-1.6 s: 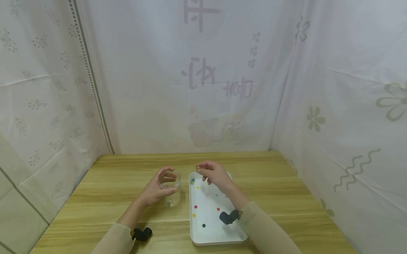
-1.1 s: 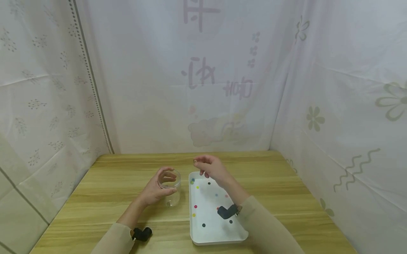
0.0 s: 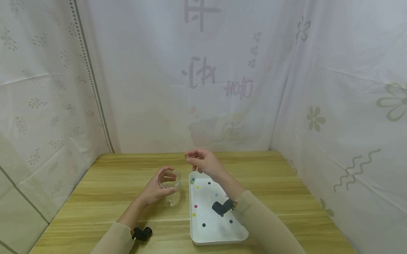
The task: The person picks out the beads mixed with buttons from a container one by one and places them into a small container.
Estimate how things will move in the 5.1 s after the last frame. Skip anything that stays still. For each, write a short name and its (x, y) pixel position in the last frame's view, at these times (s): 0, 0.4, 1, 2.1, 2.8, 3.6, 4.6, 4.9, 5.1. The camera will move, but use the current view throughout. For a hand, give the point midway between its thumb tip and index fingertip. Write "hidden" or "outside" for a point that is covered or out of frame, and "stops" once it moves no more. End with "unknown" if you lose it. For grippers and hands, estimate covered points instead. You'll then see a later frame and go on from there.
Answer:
small red bead: (186, 156) (182, 157) (173, 165) (168, 174) hidden hidden hidden hidden hidden
right hand: (192, 159) (187, 160) (179, 166) (174, 175) (189, 163) (203, 164) (200, 176) (200, 181) (200, 183)

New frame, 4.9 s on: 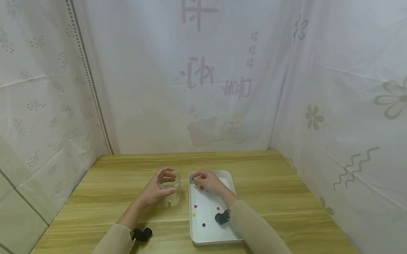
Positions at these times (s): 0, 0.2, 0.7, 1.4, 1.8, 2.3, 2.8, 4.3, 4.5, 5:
small green bead: (191, 182) (191, 182) (191, 182) (191, 184) (192, 183) (192, 181) (194, 174) (191, 161) (188, 160) (181, 159)
right hand: (199, 181) (199, 183) (199, 185) (199, 187) (199, 187) (200, 183) (201, 175) (197, 163) (194, 162) (188, 161)

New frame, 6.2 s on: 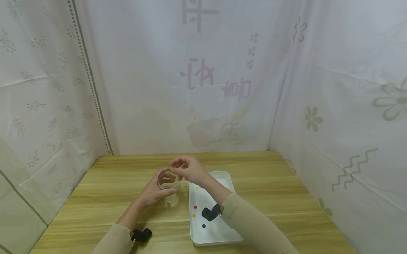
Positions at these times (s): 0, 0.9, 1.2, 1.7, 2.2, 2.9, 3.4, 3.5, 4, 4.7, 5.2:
small green bead: (170, 166) (166, 174) hidden hidden hidden hidden hidden hidden hidden hidden hidden
right hand: (177, 169) (175, 176) (176, 172) (190, 164) (204, 164) (208, 174) (204, 175) (203, 176) (202, 180) (200, 185) (199, 188)

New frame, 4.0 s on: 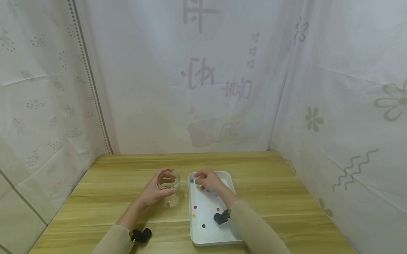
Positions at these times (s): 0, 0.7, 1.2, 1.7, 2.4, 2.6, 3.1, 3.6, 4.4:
small blue bead: (192, 181) (192, 181) (191, 185) (193, 183) (196, 176) (195, 174) (194, 169) (192, 168) (184, 164)
right hand: (202, 180) (200, 185) (199, 187) (200, 186) (202, 177) (202, 175) (201, 170) (199, 170) (190, 166)

